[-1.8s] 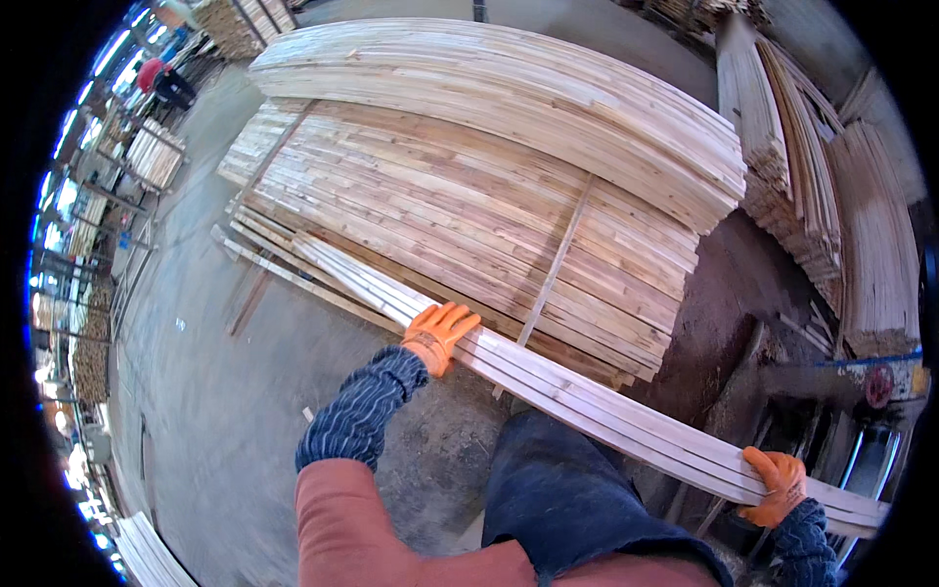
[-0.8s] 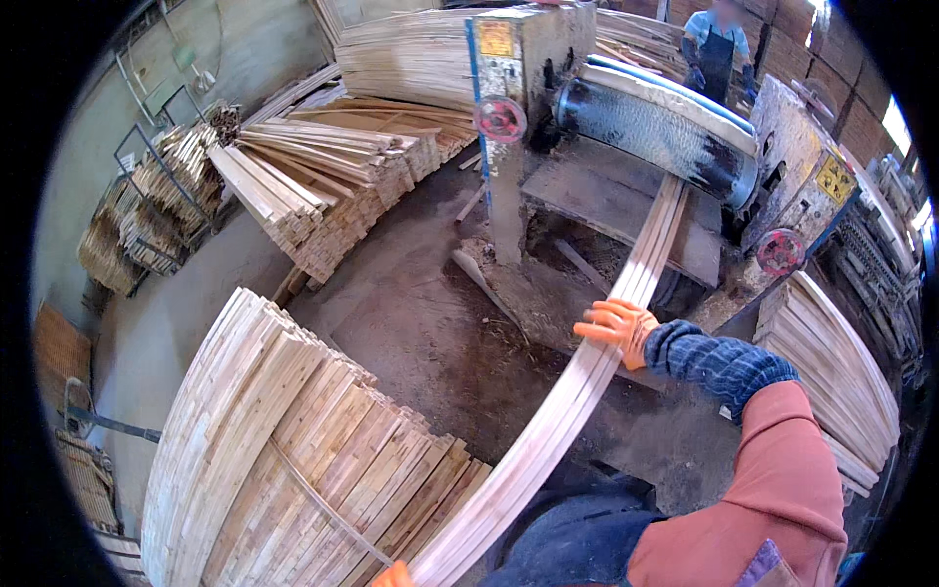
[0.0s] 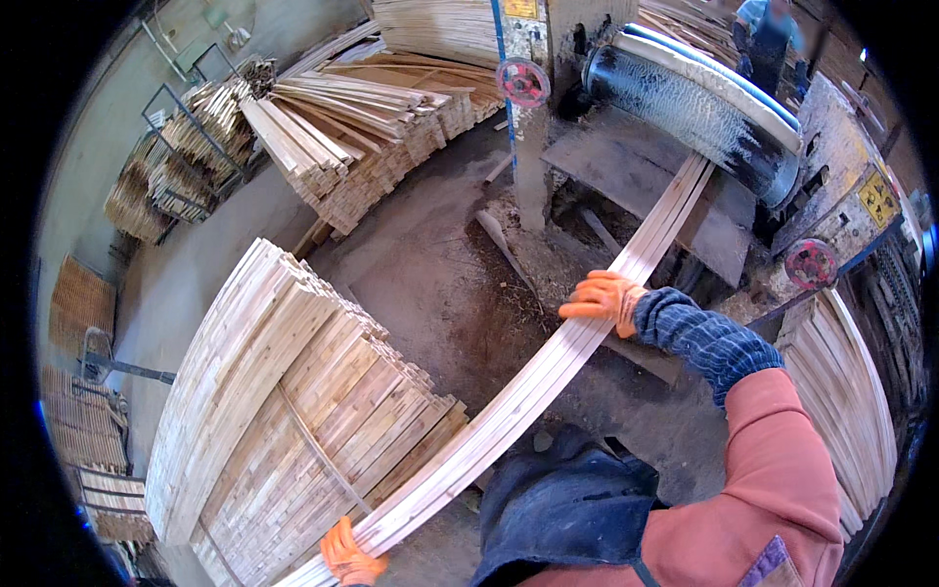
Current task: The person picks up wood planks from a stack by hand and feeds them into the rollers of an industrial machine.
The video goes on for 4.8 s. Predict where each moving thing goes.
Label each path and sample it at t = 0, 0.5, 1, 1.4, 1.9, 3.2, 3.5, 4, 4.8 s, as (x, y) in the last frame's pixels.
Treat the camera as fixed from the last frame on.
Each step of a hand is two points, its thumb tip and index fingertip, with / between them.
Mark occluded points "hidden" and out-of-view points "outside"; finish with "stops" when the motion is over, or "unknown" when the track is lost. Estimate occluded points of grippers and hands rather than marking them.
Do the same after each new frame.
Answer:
bundle of long pale wood planks: (506, 418) (508, 453) (466, 469) (479, 452) (522, 406) hidden hidden hidden hidden
bundle of long pale wood planks: hidden hidden hidden hidden hidden (423, 506) (423, 523) (418, 547) (375, 556)
left hand: (383, 548)/(346, 519) (482, 512)/(444, 488) (406, 545)/(361, 517) (460, 506)/(415, 471) (466, 468)/(440, 452) (436, 495)/(440, 497) (433, 521)/(445, 511) (442, 543)/(454, 528) (407, 546)/(412, 536)
right hand: (616, 321)/(563, 308) (542, 432)/(486, 438) (611, 334)/(553, 323) (548, 403)/(485, 404) (508, 444)/(445, 441) (481, 423)/(488, 402) (503, 451)/(504, 435) (515, 489)/(515, 470) (472, 490)/(475, 471)

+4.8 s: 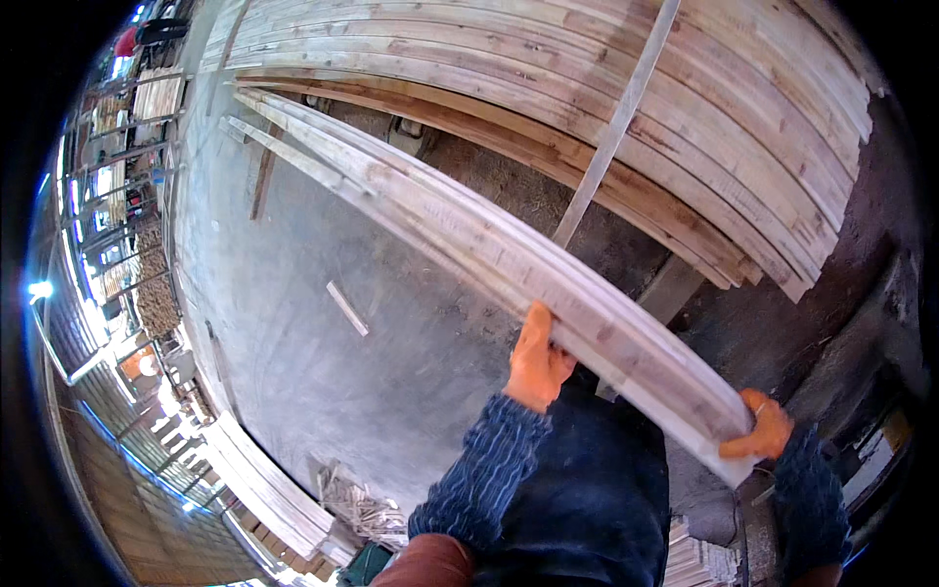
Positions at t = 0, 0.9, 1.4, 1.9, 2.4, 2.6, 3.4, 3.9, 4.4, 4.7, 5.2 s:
bundle of long pale wood planks: (462, 235) (451, 204) (384, 191) (369, 232) (401, 300) (393, 314) (259, 253) (591, 354) (714, 521) outside (831, 556)
left hand: (539, 312)/(557, 296) (581, 265)/(583, 268) (476, 361)/(485, 359) (401, 432)/(453, 386) (447, 430)/(435, 367) (344, 455)/(415, 360) outside/(683, 544) (420, 310)/(352, 183) (478, 331)/(514, 268) (464, 377)/(471, 337) (772, 582)/(842, 549)
right hand: (721, 457)/(728, 408) (739, 462)/(738, 412) (760, 489)/(745, 446) outside/(776, 534) outside/(789, 574) outside/(767, 575) (381, 447)/(384, 254) unknown

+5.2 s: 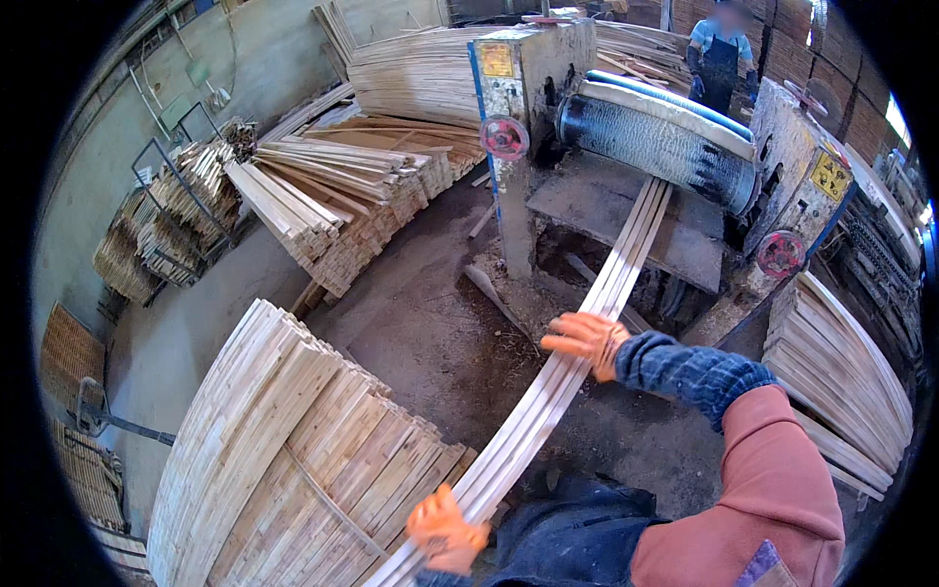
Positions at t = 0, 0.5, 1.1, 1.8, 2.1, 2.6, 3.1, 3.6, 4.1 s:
bundle of long pale wood planks: (521, 433) (512, 450) (466, 501) (492, 480) (507, 458) (566, 404) (571, 386) hidden hidden
left hand: (483, 525)/(444, 494) (508, 501)/(464, 466) (500, 500)/(452, 466) (480, 537)/(436, 507) (455, 566)/(400, 541) (503, 523)/(468, 503) outside outside outside
right hand: (593, 362)/(545, 340) (589, 364)/(541, 360) (546, 418)/(490, 427) (557, 415)/(499, 419) (562, 404)/(506, 403) (529, 495)/(476, 496) (502, 505)/(497, 483) (542, 480)/(550, 479) (534, 490)/(553, 480)

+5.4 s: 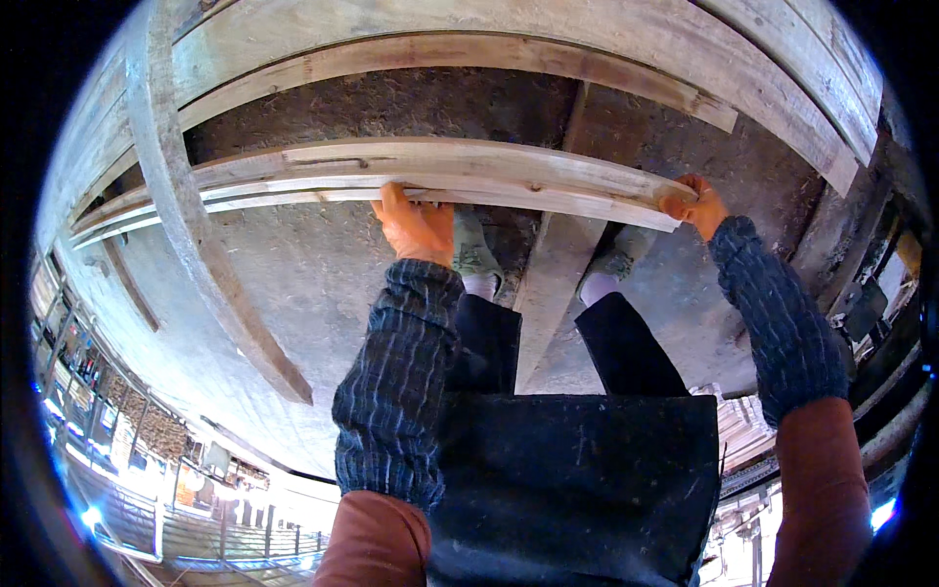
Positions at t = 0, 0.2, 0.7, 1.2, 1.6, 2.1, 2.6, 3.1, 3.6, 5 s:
bundle of long pale wood planks: (396, 173) (389, 194) (421, 208) (391, 216) (375, 221) (316, 236) (223, 374) hidden hidden hidden
left hand: (384, 176)/(398, 165) (375, 193)/(399, 174) (376, 179)/(406, 169) (393, 184)/(419, 176) (396, 193)/(422, 187) (390, 251)/(415, 233) (338, 372)/(382, 326) outside unknown
right hand: (661, 202)/(671, 185) (660, 231)/(669, 213) (676, 256)/(671, 228) (712, 116)/(711, 109) (706, 149)/(691, 146) (632, 270)/(624, 260) (658, 444)/(644, 391) unknown

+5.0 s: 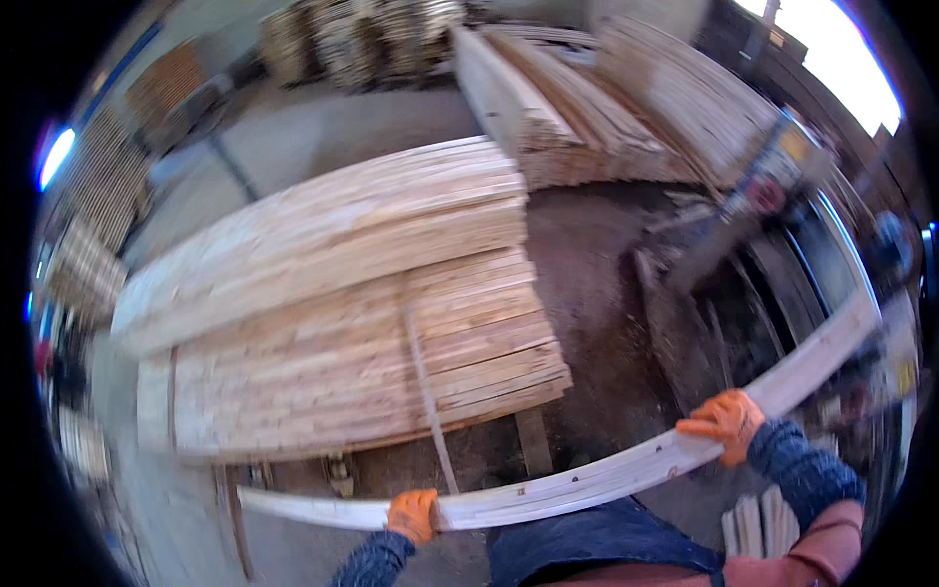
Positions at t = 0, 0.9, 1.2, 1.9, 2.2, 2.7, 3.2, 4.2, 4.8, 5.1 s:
bundle of long pale wood planks: (565, 492) (773, 385) (774, 383) (730, 407) (728, 419) (728, 424) (742, 406) (798, 347) (790, 276) hidden
left hand: (438, 524)/(433, 493) (679, 444)/(674, 398) (711, 432)/(707, 387) (672, 444)/(663, 402) (641, 471)/(639, 426) (663, 467)/(656, 420) (634, 474)/(627, 433) (597, 468)/(571, 458) (447, 354)/(430, 345) (460, 225)/(441, 215)
right hand: (719, 454)/(680, 425) (734, 401)/(731, 361) (734, 402)/(722, 371) (729, 400)/(718, 376) (743, 406)/(724, 376) (726, 418)/(709, 393) (746, 399)/(732, 366) (751, 404)/(736, 375) (634, 336)/(630, 330) (596, 263)/(592, 267)

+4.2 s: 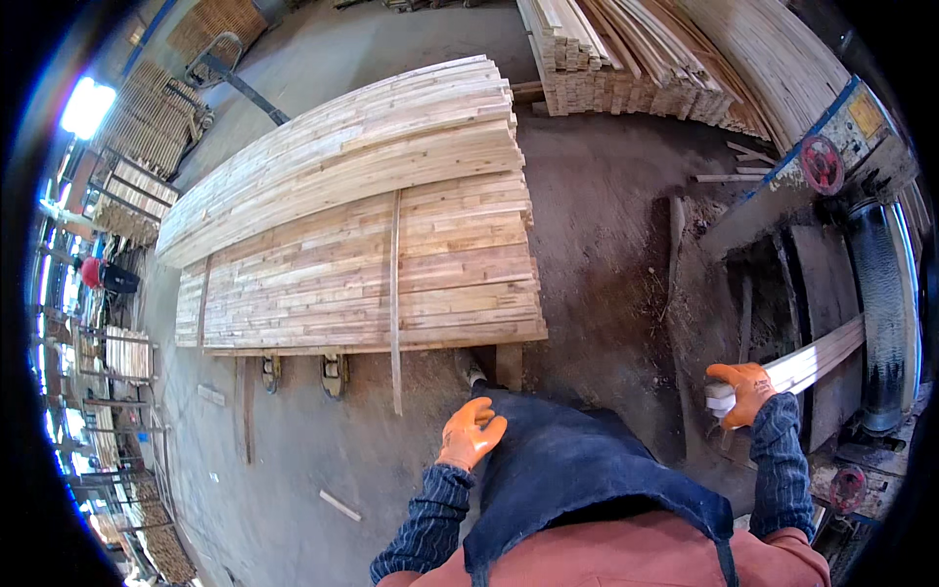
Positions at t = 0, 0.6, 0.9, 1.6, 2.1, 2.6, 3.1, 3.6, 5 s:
bundle of long pale wood planks: (792, 370) (804, 261) hidden hidden hidden hidden hidden hidden hidden
thick batch of stacked pale planks: (345, 176) (345, 176) (345, 176) (345, 176) (394, 180) (376, 185) (362, 245) (355, 257) (357, 248)
thick batch of stacked pale planks: (330, 125) (330, 125) (330, 125) (330, 125) (330, 125) (330, 125) (330, 125) (330, 125) (386, 120)
left hand: (502, 422)/(485, 402) (387, 274)/(381, 263) (421, 147)/(407, 137) (411, 123)/(399, 115) (418, 118)/(402, 111) (420, 141)/(400, 131) (413, 204)/(396, 190) (401, 209)/(380, 207) (405, 203)/(385, 197)
right hand: (713, 416)/(709, 369) (575, 284)/(585, 276) (573, 191)/(575, 196) (511, 139)/(506, 150) (503, 150)/(501, 164) (514, 182)/(513, 193) (556, 272)/(557, 282) (535, 144)/(533, 145) (535, 144)/(534, 149)

